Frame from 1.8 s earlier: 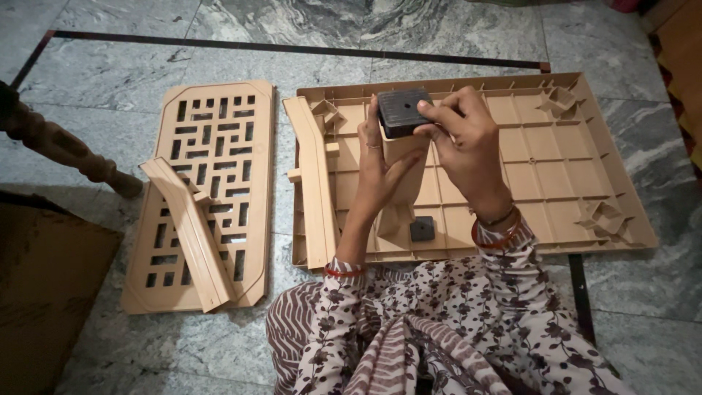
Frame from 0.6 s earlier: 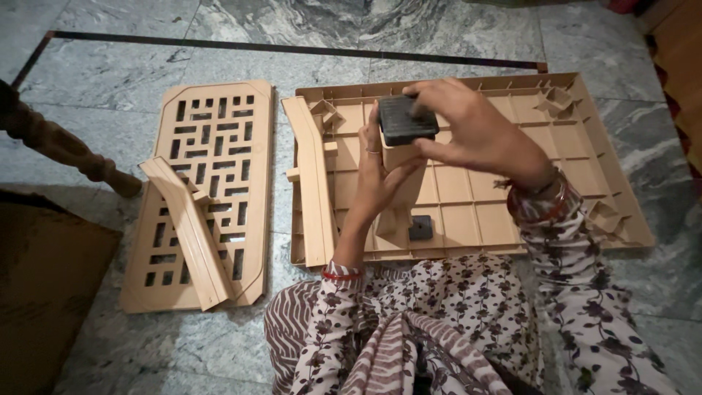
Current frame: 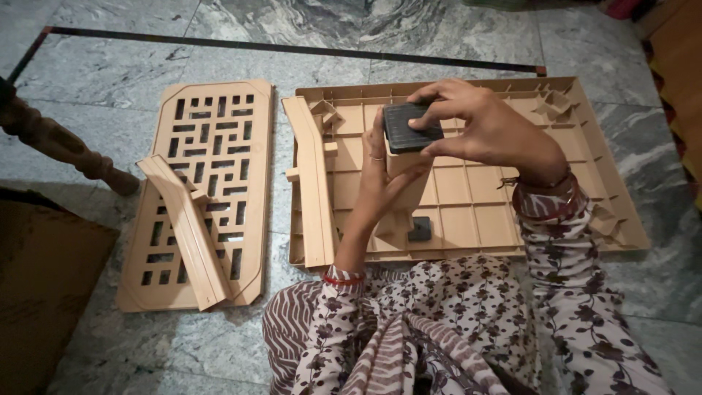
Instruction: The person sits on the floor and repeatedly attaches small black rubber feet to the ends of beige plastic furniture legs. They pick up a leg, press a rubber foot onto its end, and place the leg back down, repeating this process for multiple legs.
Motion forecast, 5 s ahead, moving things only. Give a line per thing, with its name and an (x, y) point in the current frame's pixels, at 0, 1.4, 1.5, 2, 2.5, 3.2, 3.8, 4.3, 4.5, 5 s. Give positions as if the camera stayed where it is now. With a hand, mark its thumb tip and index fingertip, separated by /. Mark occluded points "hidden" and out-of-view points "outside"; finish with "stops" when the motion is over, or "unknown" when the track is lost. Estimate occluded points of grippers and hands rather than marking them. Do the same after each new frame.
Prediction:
black square rubber foot: (412, 126) (413, 121) (413, 120) (408, 124) (408, 124) (415, 129) (415, 116) (416, 118) (411, 115) (406, 113)
left hand: (427, 169)/(376, 111) (425, 164)/(375, 107) (426, 166)/(376, 108) (425, 164)/(374, 108) (424, 162)/(375, 108) (426, 165)/(386, 109) (425, 163)/(381, 106) (428, 162)/(380, 104) (425, 157)/(377, 101) (420, 155)/(373, 102)
right hand: (426, 157)/(412, 127) (426, 146)/(406, 100) (424, 143)/(404, 100) (416, 153)/(399, 110) (415, 150)/(402, 108) (448, 122)/(427, 109) (423, 146)/(416, 109) (422, 141)/(417, 111) (417, 136)/(415, 106) (417, 137)/(411, 107)

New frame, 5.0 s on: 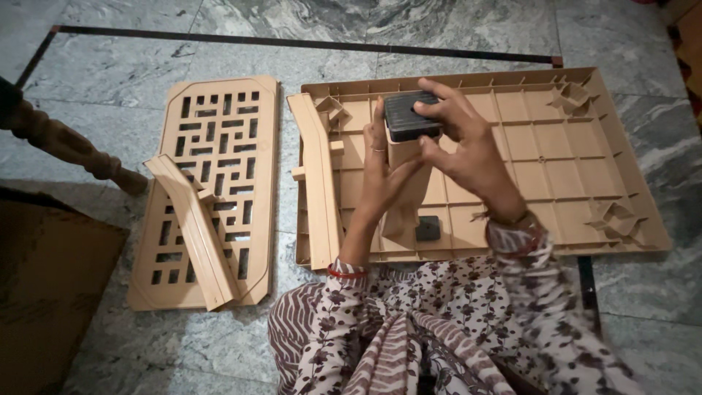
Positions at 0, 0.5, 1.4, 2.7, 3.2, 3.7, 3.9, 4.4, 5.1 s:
black square rubber foot: (412, 115) (419, 117) (429, 124) (423, 116) (418, 123) (419, 121) (418, 123) (417, 124) (413, 127)
left hand: (426, 157)/(378, 103) (428, 159)/(386, 101) (435, 170)/(392, 109) (435, 167)/(386, 113) (435, 166)/(384, 113) (432, 160)/(382, 109) (432, 160)/(381, 111) (428, 161)/(381, 109) (426, 162)/(375, 110)
right hand: (424, 140)/(418, 109) (425, 141)/(425, 112) (427, 156)/(424, 114) (398, 115)/(427, 92) (435, 124)/(424, 97) (418, 152)/(410, 111) (420, 154)/(412, 112) (419, 153)/(412, 121) (414, 155)/(410, 126)

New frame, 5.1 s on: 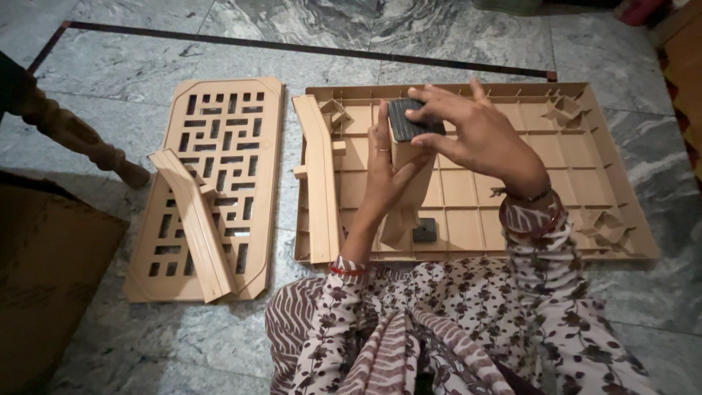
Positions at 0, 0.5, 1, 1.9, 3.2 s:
black square rubber foot: (416, 120) (415, 126) (413, 124) (411, 125) (429, 114)
right hand: (416, 146)/(412, 119) (428, 120)/(412, 94) (444, 130)/(383, 121) (414, 156)/(389, 96) (441, 141)/(408, 84)

